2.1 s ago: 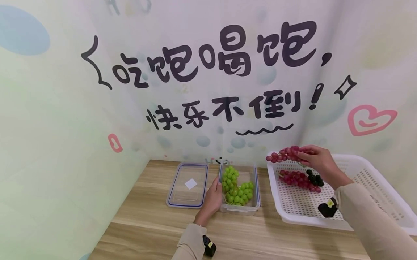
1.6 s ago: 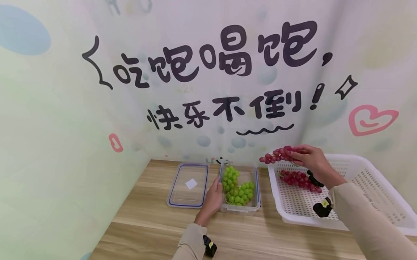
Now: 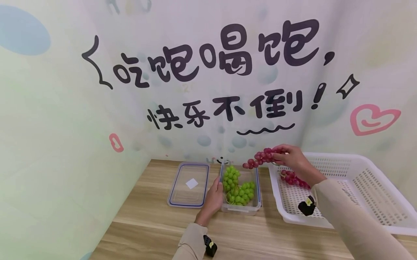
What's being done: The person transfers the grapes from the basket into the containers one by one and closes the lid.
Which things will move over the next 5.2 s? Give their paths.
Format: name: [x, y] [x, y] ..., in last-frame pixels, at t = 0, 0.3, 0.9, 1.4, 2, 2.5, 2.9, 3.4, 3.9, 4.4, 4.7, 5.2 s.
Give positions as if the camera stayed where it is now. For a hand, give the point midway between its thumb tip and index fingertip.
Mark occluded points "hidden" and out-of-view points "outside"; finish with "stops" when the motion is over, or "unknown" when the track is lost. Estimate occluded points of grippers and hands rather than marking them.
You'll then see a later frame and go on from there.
red grape bunch: [262, 157] [258, 159] [252, 161] [247, 165] [242, 173] [238, 177] stops
right hand: [270, 153] [267, 154] [261, 156] [255, 158] [249, 164] [242, 167] [246, 164] [257, 156] [271, 153] [281, 155] [285, 156] [296, 156]

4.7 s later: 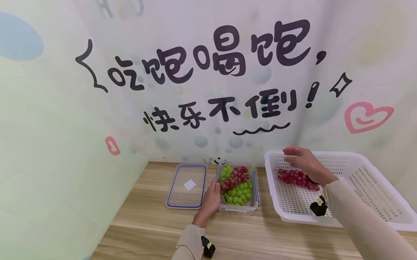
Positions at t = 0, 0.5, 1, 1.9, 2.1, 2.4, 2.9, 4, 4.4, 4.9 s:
black grape bunch: [312, 176] [312, 176] [312, 176] [312, 176] [312, 176] [312, 176] [311, 177] [312, 178] [308, 174] [300, 169]
right hand: [282, 155] [292, 155] [301, 158] [308, 163] [307, 164] [305, 167] [304, 171] [308, 171] [306, 166] [298, 159]

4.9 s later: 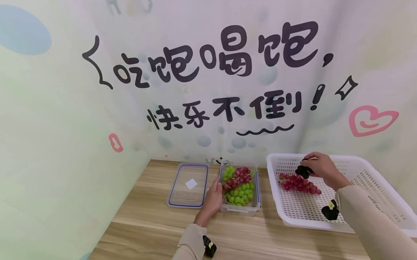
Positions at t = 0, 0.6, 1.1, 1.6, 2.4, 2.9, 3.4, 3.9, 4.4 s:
black grape bunch: [304, 170] [294, 167] [285, 167] [276, 168] [263, 173] [255, 180] [249, 191] [248, 199] [248, 199]
right hand: [301, 161] [290, 157] [282, 156] [272, 157] [259, 162] [250, 169] [244, 180] [243, 184] [254, 171]

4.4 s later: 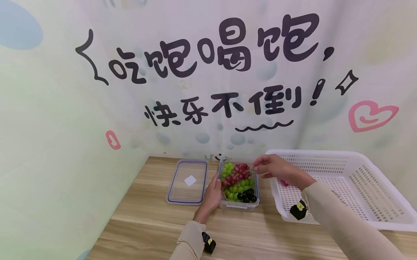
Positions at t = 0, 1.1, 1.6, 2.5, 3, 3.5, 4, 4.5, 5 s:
red grape bunch: [285, 183] [285, 183] [285, 183] [285, 183] [285, 183] [302, 176] [300, 178] [300, 177] [297, 175]
right hand: [253, 167] [283, 161] [294, 160] [293, 166] [290, 171] [289, 176] [289, 179] [289, 179] [290, 176]

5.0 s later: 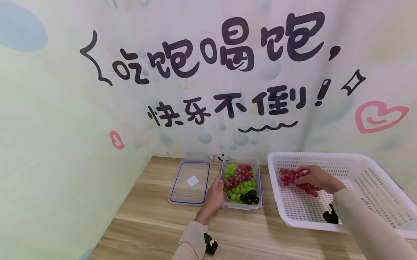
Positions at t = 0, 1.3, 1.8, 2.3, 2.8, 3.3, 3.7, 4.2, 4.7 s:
red grape bunch: [298, 180] [300, 170] [296, 165] [291, 161] [283, 158] [271, 158] [262, 157] [254, 158] [247, 162]
right hand: [294, 177] [296, 167] [293, 162] [289, 158] [281, 154] [268, 154] [260, 154] [252, 154] [245, 156]

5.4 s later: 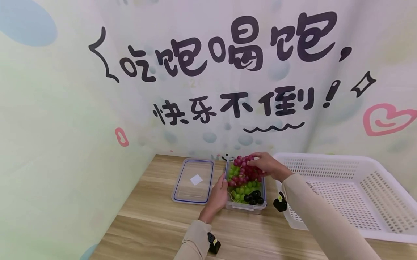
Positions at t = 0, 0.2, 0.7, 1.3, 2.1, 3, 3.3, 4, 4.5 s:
right hand: [246, 160] [247, 160] [250, 158] [251, 159] [253, 157] [257, 156] [257, 159] [247, 153] [236, 152]

